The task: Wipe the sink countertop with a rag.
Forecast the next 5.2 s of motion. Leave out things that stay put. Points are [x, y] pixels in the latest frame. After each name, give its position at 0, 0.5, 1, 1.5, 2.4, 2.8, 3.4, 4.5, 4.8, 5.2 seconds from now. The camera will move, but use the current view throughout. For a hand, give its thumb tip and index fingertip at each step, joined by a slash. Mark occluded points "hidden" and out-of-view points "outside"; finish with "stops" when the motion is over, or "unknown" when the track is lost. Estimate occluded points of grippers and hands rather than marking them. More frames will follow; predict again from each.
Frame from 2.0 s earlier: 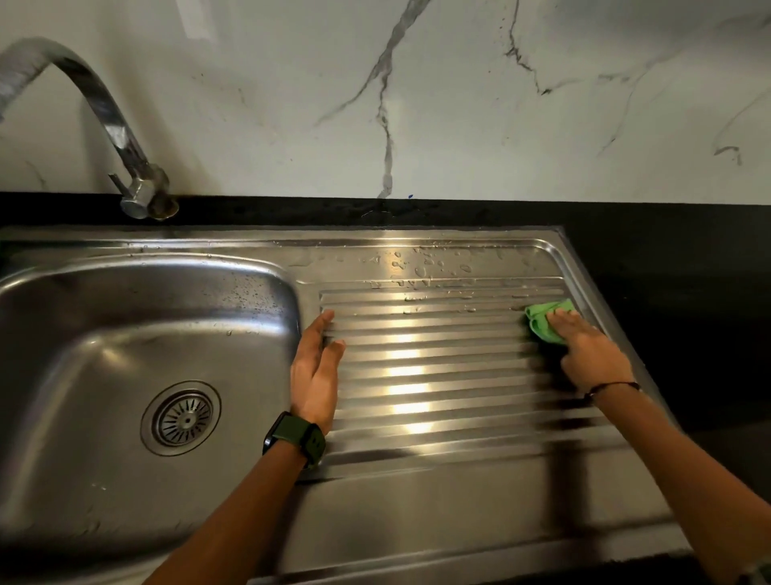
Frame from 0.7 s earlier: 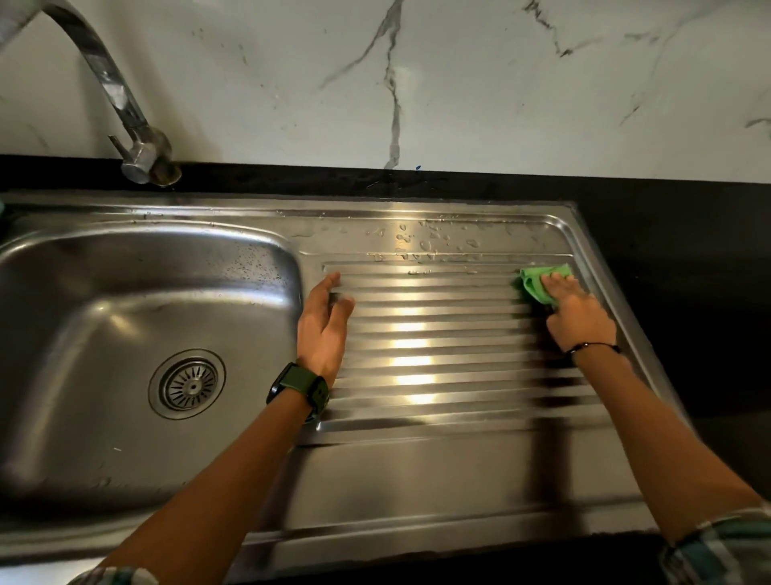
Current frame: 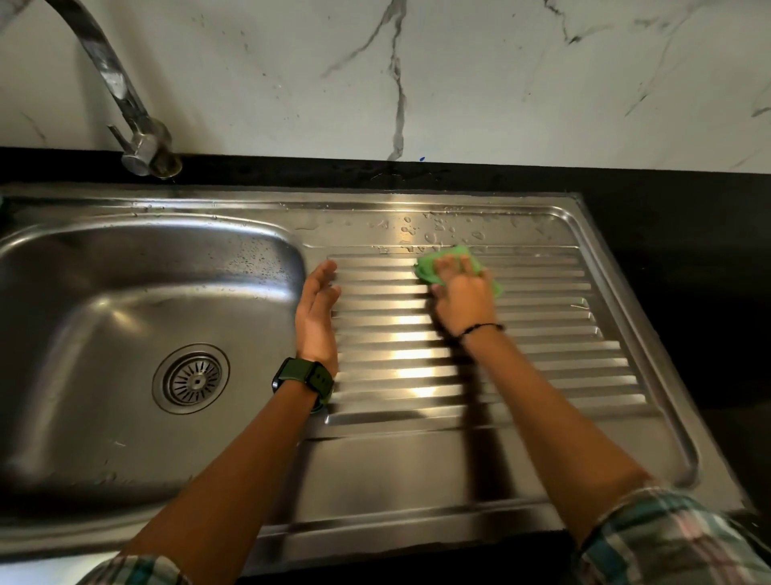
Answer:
green cleaning rag: [451, 267] [428, 272] [561, 269] [361, 256] [554, 246] [549, 227] [551, 226] [571, 191] [521, 203] [419, 194]
left hand: [340, 292]/[338, 267] [339, 295]/[332, 264] [350, 260]/[341, 238] [338, 260]/[329, 234] [367, 255]/[354, 228] [398, 258]/[390, 222] [425, 255]/[415, 217] [424, 254]/[406, 206] [424, 254]/[406, 204] [409, 242]/[379, 198]
right hand: [440, 287]/[436, 258] [443, 298]/[428, 268] [554, 283]/[558, 266] [331, 287]/[322, 256] [554, 259]/[555, 240] [544, 236]/[550, 216] [533, 235]/[538, 214] [579, 192]/[581, 183] [516, 201]/[525, 193] [427, 197]/[427, 196]

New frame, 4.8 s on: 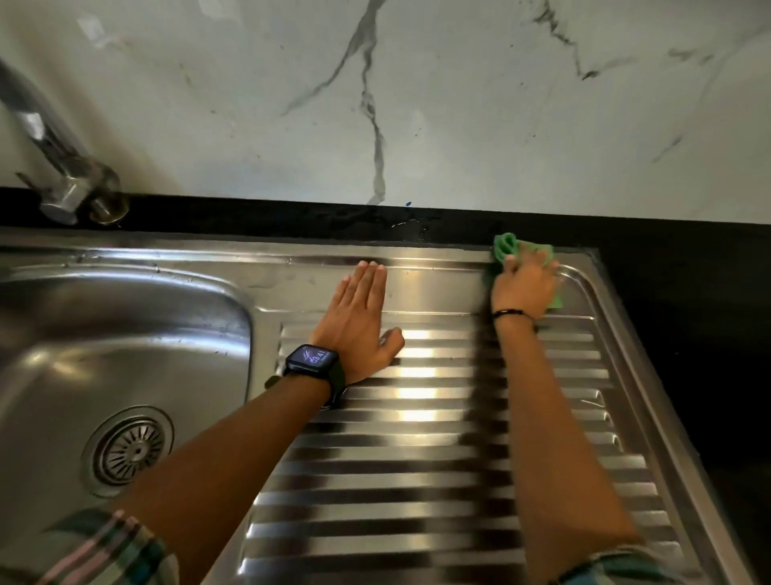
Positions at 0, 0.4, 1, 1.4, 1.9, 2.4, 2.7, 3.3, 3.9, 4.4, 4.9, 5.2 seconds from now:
green cleaning rag: [524, 259] [398, 249] [462, 281] [300, 272] [276, 283] [138, 258] [187, 268] [120, 261] outside [124, 269] outside [165, 263]
left hand: [398, 325]/[381, 261] [381, 309]/[347, 255] [305, 317]/[275, 265] [277, 301]/[245, 261] [279, 344]/[236, 296] [231, 330]/[184, 302] [98, 295]/[61, 244] outside outside outside outside outside
right hand: [518, 258]/[529, 247] [405, 255]/[408, 251] [440, 281]/[456, 270] [273, 286]/[277, 256] [287, 310]/[262, 277] [157, 285]/[117, 259] [206, 290]/[166, 273] [143, 301]/[104, 269] outside [165, 301]/[101, 261] outside [202, 290]/[153, 255]

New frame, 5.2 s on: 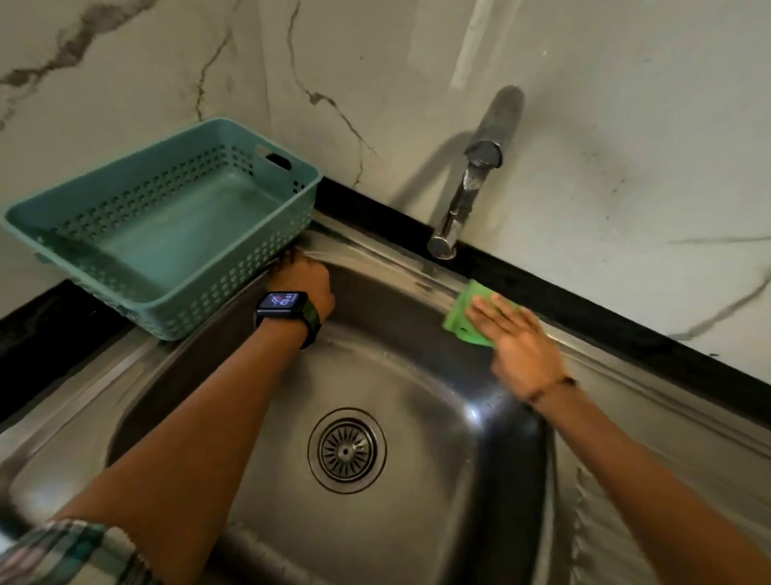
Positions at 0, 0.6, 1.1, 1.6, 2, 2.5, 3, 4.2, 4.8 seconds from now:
green cleaning rag: [477, 314] [525, 318] outside outside [585, 314] outside [584, 310] outside [721, 376]
left hand: [321, 293]/[305, 274] [499, 353]/[501, 322] [643, 452]/[634, 403] [647, 444]/[632, 392] [612, 418]/[596, 367] [621, 421]/[607, 372] [549, 365]/[539, 334] [640, 422]/[628, 376] [659, 416]/[627, 363]
right hand: [499, 351]/[470, 302] [499, 356]/[492, 311] outside/[769, 449] outside [575, 337]/[562, 299] outside [562, 317]/[573, 304] outside [690, 378]/[704, 365]

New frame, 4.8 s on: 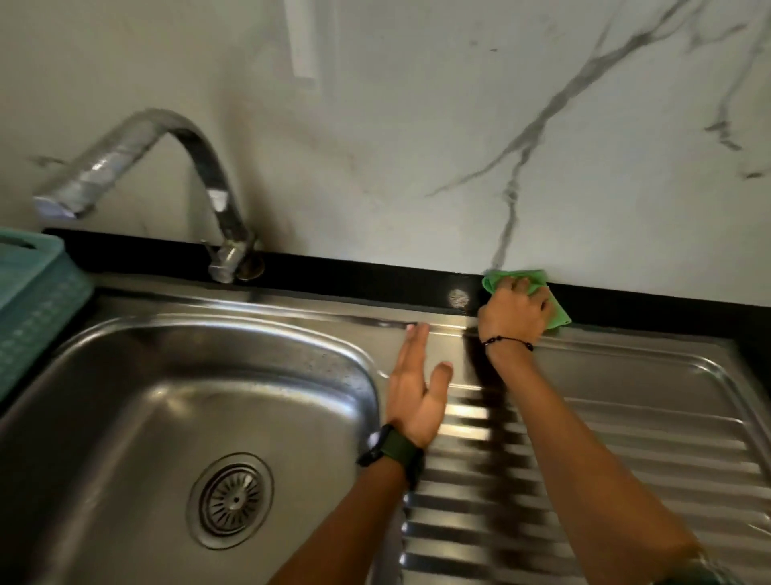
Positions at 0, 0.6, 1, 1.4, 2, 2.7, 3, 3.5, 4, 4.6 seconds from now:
green cleaning rag: [525, 293] [298, 280] [451, 299] [673, 329] [446, 353] [538, 427] [467, 430] [531, 496] outside outside
left hand: [446, 362]/[425, 319] [316, 301]/[285, 272] [444, 357]/[425, 312] [450, 373]/[427, 327] [430, 365]/[417, 330] [461, 441]/[450, 399] [421, 485]/[417, 440] [420, 572]/[420, 513] outside/[419, 574] outside
right hand: [501, 305]/[514, 287] [296, 306]/[279, 285] [473, 323]/[434, 293] [676, 370]/[662, 324] [421, 384]/[413, 344] [524, 461]/[512, 408] [487, 462]/[448, 417] [514, 545]/[506, 478] outside outside

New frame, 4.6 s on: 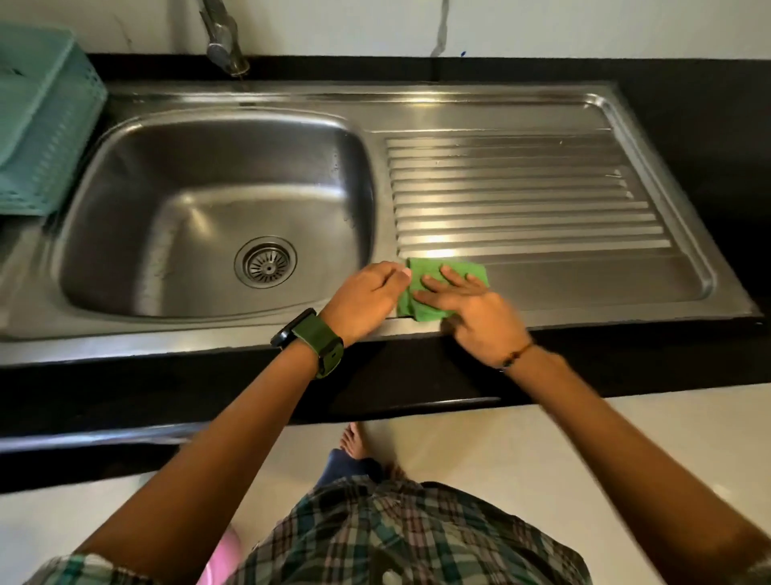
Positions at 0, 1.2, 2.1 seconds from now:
green cleaning rag: [443, 287] [8, 305] outside
left hand: [407, 267]/[412, 282] outside outside
right hand: [456, 319]/[415, 286] [0, 386]/outside outside

